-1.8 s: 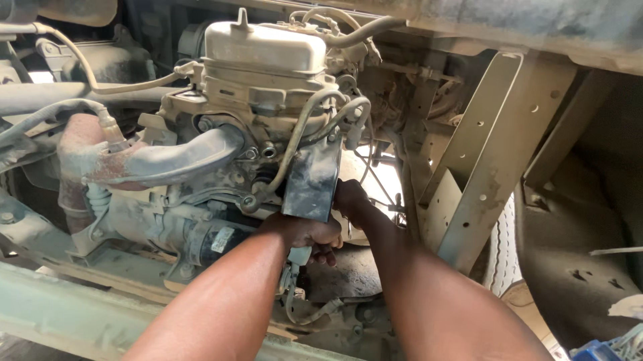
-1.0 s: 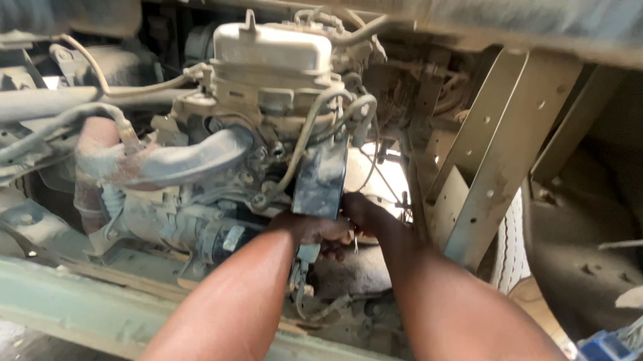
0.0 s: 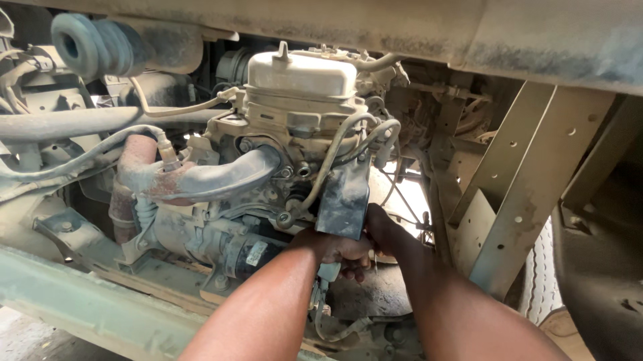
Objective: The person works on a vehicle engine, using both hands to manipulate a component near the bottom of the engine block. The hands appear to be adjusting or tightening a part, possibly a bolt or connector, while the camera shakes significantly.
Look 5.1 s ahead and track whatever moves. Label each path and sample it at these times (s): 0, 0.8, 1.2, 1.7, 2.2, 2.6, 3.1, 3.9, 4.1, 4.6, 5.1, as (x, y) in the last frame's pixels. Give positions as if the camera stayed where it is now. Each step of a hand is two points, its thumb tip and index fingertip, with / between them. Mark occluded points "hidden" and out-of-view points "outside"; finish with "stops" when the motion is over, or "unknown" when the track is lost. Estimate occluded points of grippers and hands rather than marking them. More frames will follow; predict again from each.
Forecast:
small silver wrench: (374, 257) (377, 257) (377, 251) (379, 248) (380, 245) (379, 244) (378, 247) (382, 248) (375, 249) (375, 248) (375, 255)
left hand: (370, 260)/(375, 259) (347, 307)/(335, 296) (365, 294)/(356, 255) (345, 290)/(342, 274) stops
right hand: (359, 207)/(353, 226) (354, 211)/(360, 229) (349, 210)/(357, 226) (362, 213)/(363, 221) (366, 208)/(364, 217) (364, 208)/(364, 215) (360, 211)/(361, 219) (360, 208)/(363, 221) (358, 209)/(363, 218) (360, 210)/(364, 216) (358, 222)/(361, 230)

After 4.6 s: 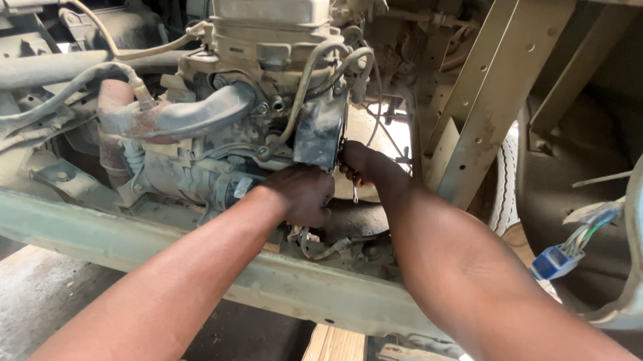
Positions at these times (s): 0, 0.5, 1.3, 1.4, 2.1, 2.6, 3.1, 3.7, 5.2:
right hand: (340, 156)/(343, 161) (340, 168)/(342, 175) (357, 169)/(353, 168) (364, 180)/(349, 171) (343, 165)/(351, 164) (348, 169)/(361, 164) (350, 161)/(351, 164) (347, 161)/(348, 163) (341, 168)/(348, 168)

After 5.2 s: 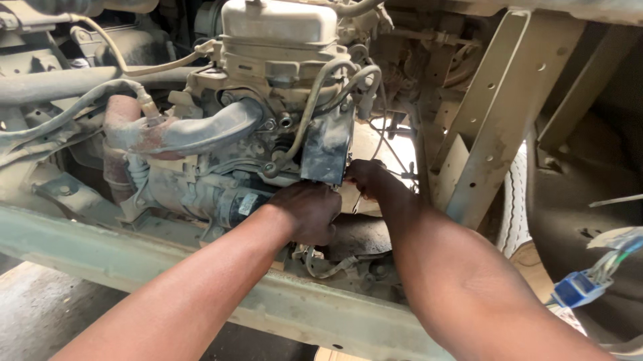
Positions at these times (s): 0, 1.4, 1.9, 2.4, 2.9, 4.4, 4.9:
small silver wrench: (358, 201) (359, 191) stops
right hand: (343, 179)/(351, 180) (354, 174)/(351, 166) (361, 175)/(362, 162) (360, 172)/(358, 158) (357, 172)/(359, 160) (354, 175)/(351, 159) (357, 164)/(353, 157)

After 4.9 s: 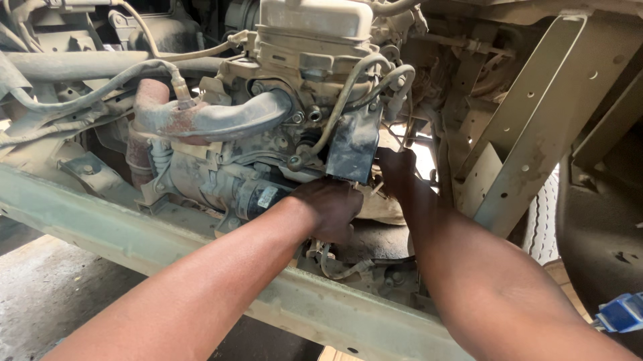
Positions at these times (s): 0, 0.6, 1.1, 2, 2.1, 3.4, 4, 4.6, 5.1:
small silver wrench: (378, 188) (374, 197) (377, 196) (383, 190) (387, 193) (388, 195) (395, 198) stops
left hand: (346, 235)/(342, 219) (345, 236)/(345, 219) (343, 234)/(346, 217) (345, 236)/(350, 214) (347, 235)/(354, 211) (344, 233)/(350, 215) stops
right hand: (379, 165)/(376, 157) (387, 192)/(378, 184) (382, 183)/(378, 180) (378, 177)/(374, 171) (375, 176)/(371, 169) (376, 177)/(370, 167) (371, 173)/(365, 163) (371, 174)/(364, 163) (378, 176)/(371, 163)

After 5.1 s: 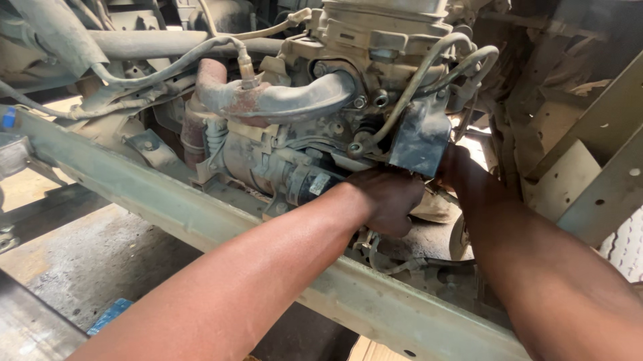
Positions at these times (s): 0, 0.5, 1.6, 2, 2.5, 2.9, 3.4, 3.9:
small silver wrench: (443, 193) (430, 186) (427, 184) (426, 185) (432, 186) (448, 195) (447, 193) (440, 185)
right hand: (427, 171)/(420, 156) (425, 171)/(418, 155) (428, 165)/(418, 156) (427, 166)/(426, 159) (415, 145)/(418, 157) (423, 156)/(422, 152) (440, 181)/(434, 180) (424, 160)/(426, 164)

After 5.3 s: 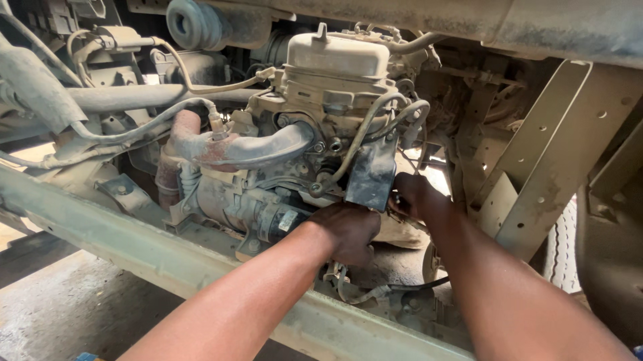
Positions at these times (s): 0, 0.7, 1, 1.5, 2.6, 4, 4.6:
right hand: (386, 184)/(385, 187) (389, 195)/(395, 202) (392, 191)/(391, 189) (387, 191)/(389, 199) (387, 192)/(396, 185) (396, 195)/(391, 189) (409, 200)/(393, 196)

